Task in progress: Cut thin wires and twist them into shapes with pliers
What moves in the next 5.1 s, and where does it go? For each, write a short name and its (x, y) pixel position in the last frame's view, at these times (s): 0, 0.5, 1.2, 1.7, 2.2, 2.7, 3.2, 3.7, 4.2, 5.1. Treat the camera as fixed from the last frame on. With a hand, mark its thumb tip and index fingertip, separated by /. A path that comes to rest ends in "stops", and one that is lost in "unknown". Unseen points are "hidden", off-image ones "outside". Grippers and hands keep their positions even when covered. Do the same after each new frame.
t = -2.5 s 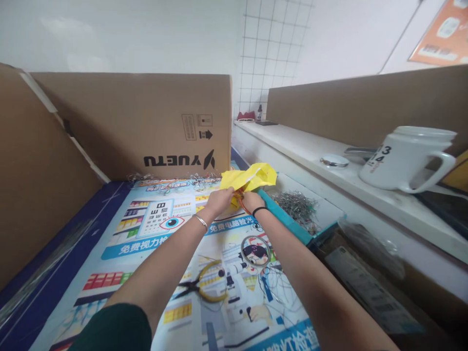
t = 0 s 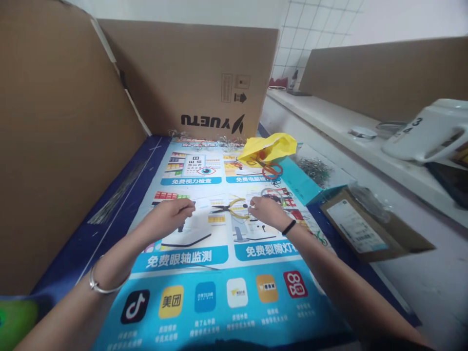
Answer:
thin wire strand: (222, 204) (231, 211) (241, 199) (242, 196) (241, 198) (240, 198) (245, 200) (253, 203) stops
left hand: (193, 210)/(194, 216) (214, 232)/(214, 241) (235, 199)/(235, 201) (234, 193)/(234, 198) (234, 194)/(234, 199) (238, 197)/(237, 202) (242, 197)/(240, 202) (254, 198)/(251, 202) (255, 209)/(252, 210) (252, 203)/(250, 203)
right hand: (251, 209)/(253, 207) (249, 204)/(246, 200) (251, 205)/(247, 202) (250, 204)/(247, 202) (247, 204)/(246, 204) (245, 202)/(243, 205) (249, 206)/(245, 208) (256, 204)/(254, 210) (257, 213)/(255, 223) (252, 211)/(255, 218)

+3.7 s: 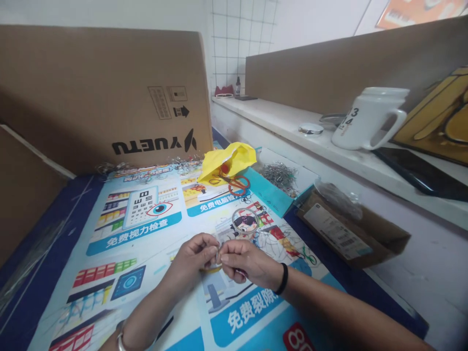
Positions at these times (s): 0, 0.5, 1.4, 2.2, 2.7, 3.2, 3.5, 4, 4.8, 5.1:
thin wire strand: (219, 253) (221, 264) (220, 257) (231, 240) (238, 215) (237, 217) (237, 223) (239, 218) (244, 216) (246, 219)
left hand: (217, 247)/(217, 249) (222, 266)/(219, 265) (216, 255)/(214, 253) (231, 237)/(228, 239) (232, 213)/(229, 215) (230, 214)/(228, 216) (235, 217)/(233, 220) (230, 219)/(232, 223) (234, 224)/(240, 220) (238, 226)/(241, 222)
right hand: (221, 257)/(222, 262) (224, 273)/(226, 283) (220, 265)/(227, 270) (233, 245)/(238, 251) (245, 225)/(249, 218) (243, 228)/(248, 221) (240, 226)/(242, 227) (248, 216)/(251, 221) (252, 213)/(252, 220) (255, 219)/(256, 225)

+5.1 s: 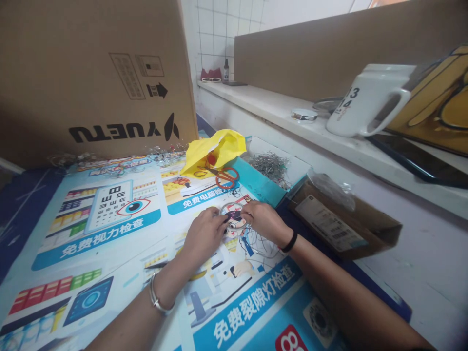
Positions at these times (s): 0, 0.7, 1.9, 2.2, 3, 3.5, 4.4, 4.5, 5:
thin wire strand: (235, 214) (233, 215) (234, 215) (231, 214) (227, 220) stops
left hand: (225, 223)/(229, 217) (226, 223)/(229, 217) (227, 225)/(233, 215) (225, 218)/(232, 216) (224, 219)/(226, 226) (220, 217)/(221, 223) (218, 216)/(218, 222) (217, 216)/(217, 222) (221, 218)/(221, 224)
right hand: (245, 214)/(246, 220) (239, 213)/(241, 218) (239, 212)/(240, 218) (236, 213)/(237, 218) (229, 222)/(229, 225) (231, 220)/(229, 223) (240, 206)/(227, 221) (240, 205)/(227, 221) (229, 221)/(229, 226)

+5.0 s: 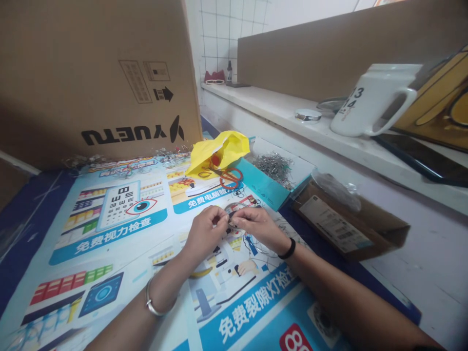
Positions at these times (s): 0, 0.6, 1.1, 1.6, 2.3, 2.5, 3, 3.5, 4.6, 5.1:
left hand: (225, 217)/(226, 223) (219, 221)/(230, 217) (217, 221)/(226, 219) (217, 225)/(228, 218) (217, 222)/(227, 218) (217, 222)/(228, 219) (218, 227)/(230, 219) (216, 224)/(229, 219) (218, 226)/(230, 220) (220, 226)/(231, 220)
right hand: (233, 220)/(234, 225) (239, 214)/(237, 219) (235, 212)/(234, 215) (235, 215)/(236, 220) stops

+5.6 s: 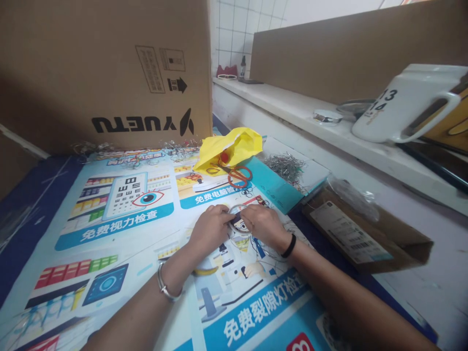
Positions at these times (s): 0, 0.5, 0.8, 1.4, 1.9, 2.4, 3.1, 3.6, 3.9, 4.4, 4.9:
right hand: (246, 216)/(246, 220) (244, 215)/(245, 219) (244, 214)/(244, 218) (240, 213)/(240, 215) (240, 214)/(240, 217) (240, 212)/(239, 215) (242, 215)/(241, 219) (241, 216)/(239, 219) (241, 216)/(239, 219) (240, 216)/(239, 220) (241, 216)/(242, 222)

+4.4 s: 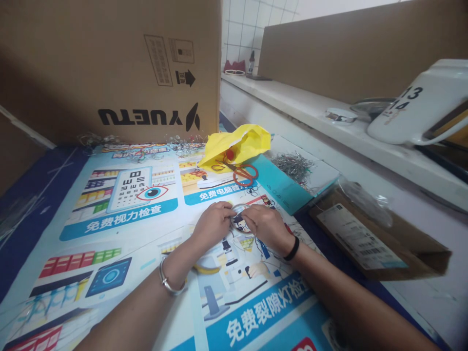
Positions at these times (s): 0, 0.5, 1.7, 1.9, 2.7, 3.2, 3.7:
thin wire strand: (238, 213) (239, 213) (257, 205) (257, 205) (242, 219) (238, 219) (238, 220)
left hand: (225, 219)/(240, 217) (225, 220)/(240, 217) (235, 230)/(237, 224) (235, 230)/(237, 225) (231, 233)/(236, 227) stops
right hand: (246, 215)/(244, 218) (246, 215)/(247, 221) (261, 207)/(258, 210) (259, 207)/(258, 212) (245, 222)/(246, 227) stops

